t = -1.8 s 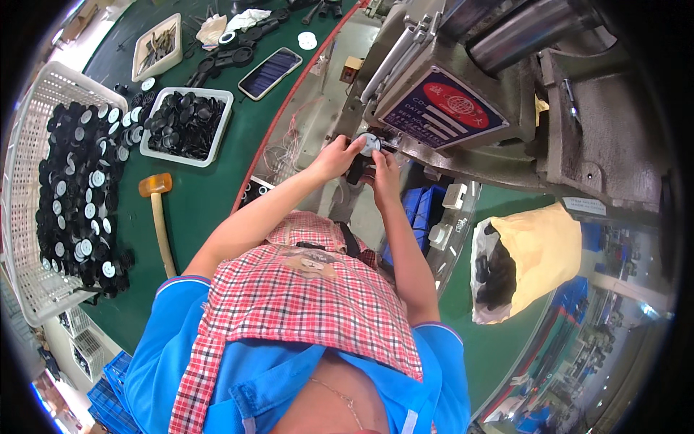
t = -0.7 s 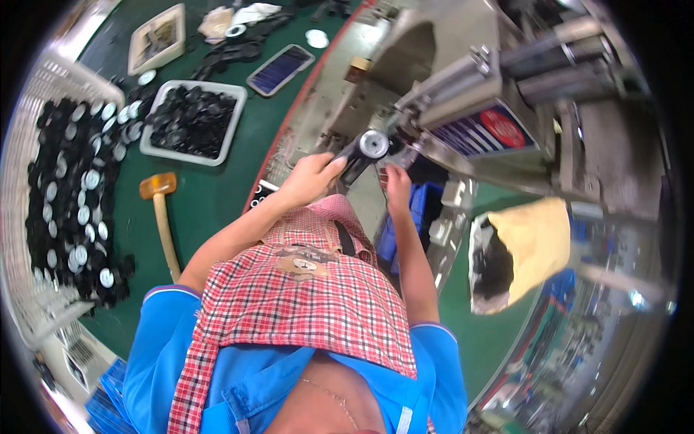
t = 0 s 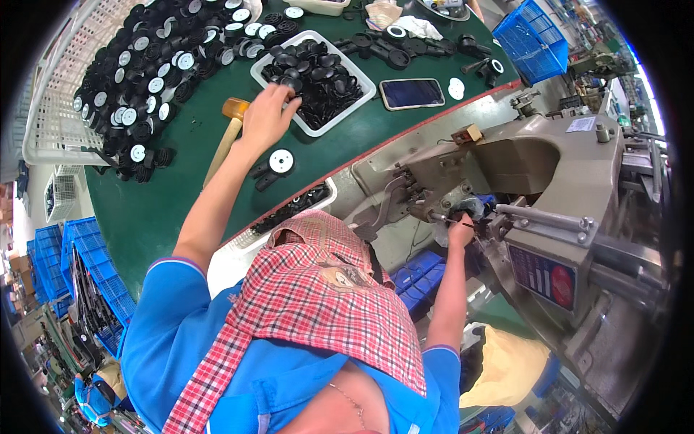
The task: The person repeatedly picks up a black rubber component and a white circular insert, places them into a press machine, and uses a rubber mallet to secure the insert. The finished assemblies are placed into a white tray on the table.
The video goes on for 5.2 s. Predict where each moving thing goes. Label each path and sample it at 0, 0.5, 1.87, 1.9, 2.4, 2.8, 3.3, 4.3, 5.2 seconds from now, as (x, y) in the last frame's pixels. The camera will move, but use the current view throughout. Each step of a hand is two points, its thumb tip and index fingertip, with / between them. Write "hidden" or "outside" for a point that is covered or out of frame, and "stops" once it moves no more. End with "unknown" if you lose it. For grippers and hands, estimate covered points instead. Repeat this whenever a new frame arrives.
amber-headed mallet with wooden handle: (228, 137) (228, 137) (232, 132) (233, 133) (243, 170) (265, 182) (238, 133) (235, 140) (235, 140)
black pronged housing with white disc: (274, 167) (274, 167) (274, 167) (274, 167) (281, 165) (288, 162) (323, 224) hidden hidden
black pronged housing: hidden hidden hidden hidden hidden hidden hidden (441, 331) (354, 209)
round black cap: hidden (274, 104) (288, 153) (288, 153) (294, 154) (311, 182) (331, 216) hidden hidden
left hand: (299, 104)/(292, 99) (294, 103)/(291, 99) (242, 137)/(225, 132) (240, 140)/(224, 134) (254, 186)/(242, 189) (268, 199)/(251, 199) (242, 149)/(231, 140) (382, 286)/(392, 272) (273, 165)/(273, 166)
right hand: (455, 219)/(458, 216) (465, 225)/(462, 220) (425, 238)/(437, 228) (417, 239)/(428, 227) (293, 174)/(297, 138) (291, 171)/(294, 140) (325, 230)/(328, 221) (431, 339)/(453, 332) (368, 215)/(360, 181)

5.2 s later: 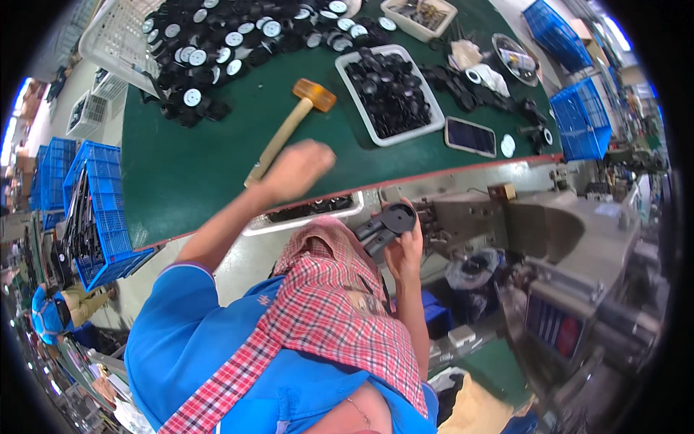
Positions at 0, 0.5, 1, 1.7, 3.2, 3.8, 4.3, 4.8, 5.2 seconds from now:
black pronged housing: (390, 224) (406, 214) (429, 236) (439, 260) (461, 259) (425, 217) (331, 168) stops
white-faced round insert: hidden hidden (433, 222) (437, 249) (472, 258) (437, 216) (341, 164) stops
left hand: (324, 159)/(322, 160) (245, 82)/(235, 70) (428, 249)/(446, 207) (433, 266)/(445, 223) (451, 251)/(433, 254) (410, 205)/(409, 202) (388, 117)/(385, 110) (403, 96)/(395, 92) (331, 156)/(325, 160)
right hand: (405, 233)/(401, 199) (426, 217)/(417, 190) (415, 243)/(440, 211) (419, 258)/(448, 237) (448, 275)/(441, 267) (466, 261)/(469, 260) (468, 270)/(475, 267) (472, 253)/(473, 255) (474, 263)/(472, 260)

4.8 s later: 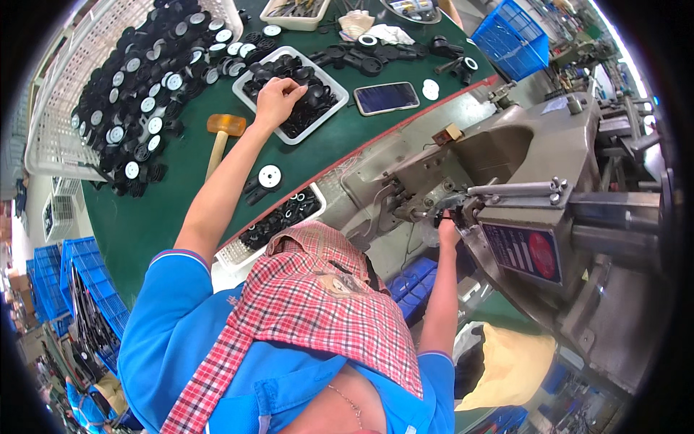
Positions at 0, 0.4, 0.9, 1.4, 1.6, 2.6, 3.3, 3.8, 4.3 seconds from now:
amber-headed mallet with wooden handle: (217, 154) (217, 154) (217, 154) (210, 161) (212, 181) (222, 151) (216, 159) stops
black pronged housing: (264, 182) (264, 182) (264, 182) (264, 182) (269, 183) (295, 225) hidden hidden hidden
black pronged housing: hidden hidden hidden hidden hidden hidden hidden (435, 303) (364, 242)
left hand: (302, 91)/(295, 91) (260, 173)/(258, 179) (269, 174)/(257, 181) (218, 176)/(203, 168) (221, 208)/(218, 207) (224, 172)/(212, 164) (353, 239)/(356, 222) (394, 307)/(402, 286) (335, 244)/(341, 254)
right hand: (442, 207)/(444, 207) (439, 215)/(437, 213) (422, 223)/(428, 213) (329, 219)/(331, 199) (279, 195)/(281, 160) (299, 230)/(305, 230) (461, 345)/(469, 345) (448, 307)/(450, 298) (370, 258)/(373, 208)

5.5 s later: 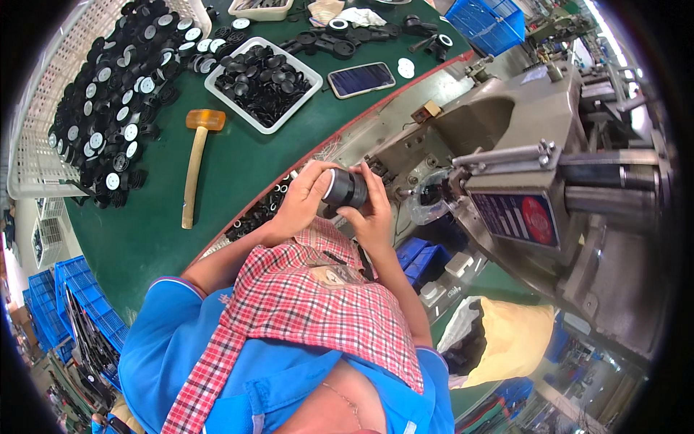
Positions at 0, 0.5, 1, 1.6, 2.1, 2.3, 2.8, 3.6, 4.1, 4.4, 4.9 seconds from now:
black pronged housing: (346, 191) (374, 204) (409, 198) (409, 197) (411, 200) (412, 194) (244, 176) (244, 176) (244, 176) (244, 176) (253, 169)
white-faced round insert: (329, 184) (369, 197) (421, 191) (420, 192) (422, 195) (422, 189) (247, 166) stops
left hand: (329, 175)/(338, 168) (370, 187)/(376, 175) (411, 179)/(410, 175) (392, 195)/(380, 202) (397, 197)/(385, 204) (389, 191)/(382, 194) (234, 148)/(227, 141) (246, 162)/(245, 168) (245, 165)/(243, 174) stops
right hand: (333, 211)/(363, 161) (362, 207)/(387, 179) (422, 196)/(415, 191) (404, 225)/(394, 221) (396, 214)/(392, 214) (413, 203)/(418, 203) (426, 198)/(429, 198) (426, 190)/(424, 192) (412, 196)/(415, 190) (354, 212)/(358, 196) (253, 181)/(254, 152)

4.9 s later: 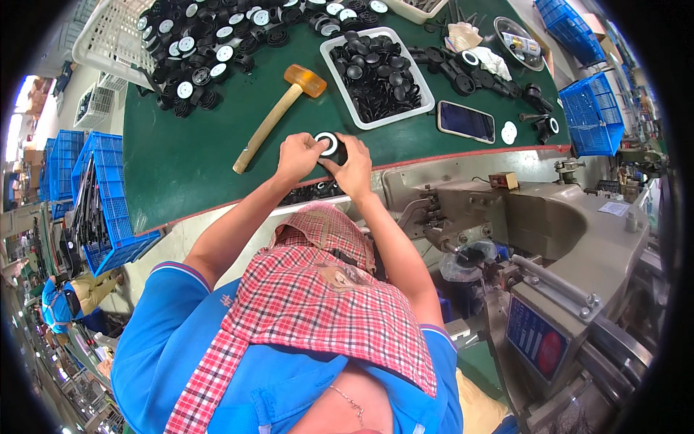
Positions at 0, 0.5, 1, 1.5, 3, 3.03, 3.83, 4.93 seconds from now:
amber-headed mallet with wooden handle: (278, 112) (279, 105) (289, 151) (279, 109) stops
black pronged housing: hidden hidden hidden hidden (429, 347) (425, 337) (380, 221) (423, 257)
left hand: (327, 143)/(314, 153) (290, 112)/(276, 102) (290, 169)/(275, 165) (284, 126)/(272, 120) (390, 319)/(401, 307) (394, 320)/(403, 309) (292, 51)/(292, 37) (424, 231)/(433, 213)
right hand: (323, 161)/(337, 135) (322, 161)/(337, 137) (322, 159)/(336, 133) (319, 165)/(336, 141) (425, 348)/(432, 336) (421, 337)/(430, 323) (427, 207)/(397, 198) (451, 245)/(425, 217)

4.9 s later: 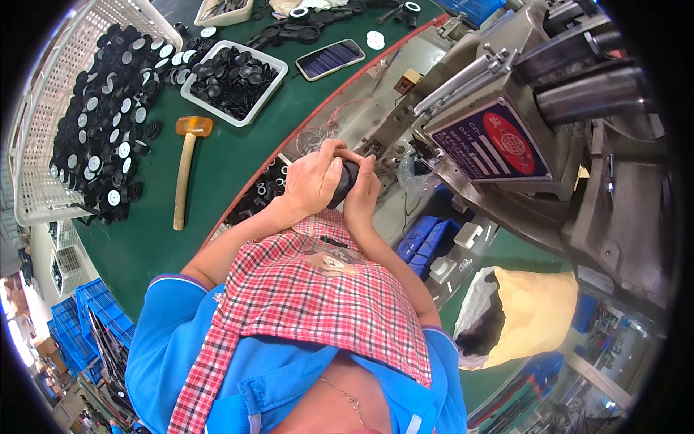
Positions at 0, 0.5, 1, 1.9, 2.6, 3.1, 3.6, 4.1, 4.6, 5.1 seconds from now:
black pronged housing: (344, 180) (361, 169) (397, 172) (397, 165) (387, 158) (229, 173) (229, 173) (229, 173) (229, 173) (238, 166)
white-faced round insert: hidden (352, 165) (408, 160) (404, 156) (397, 151) (233, 165) stops
round black cap: hidden hidden hidden hidden hidden hidden hidden (247, 86) (234, 168) (230, 161)
left hand: (339, 162)/(338, 144) (354, 138)/(358, 134) (407, 141)/(403, 143) (383, 162)/(370, 176) (368, 159)/(360, 171) (218, 145)/(215, 143) (252, 83)/(248, 81) (253, 86)/(250, 82) (236, 166)/(234, 176) (233, 162)/(230, 172)
right hand: (373, 156)/(339, 153) (359, 174)/(366, 160) (411, 166)/(409, 163) (413, 170)/(408, 165) (412, 171)/(414, 171) (423, 163)/(426, 163) (423, 165)/(428, 162) (416, 163)/(413, 159) (382, 180)/(390, 181) (240, 179)/(233, 149)

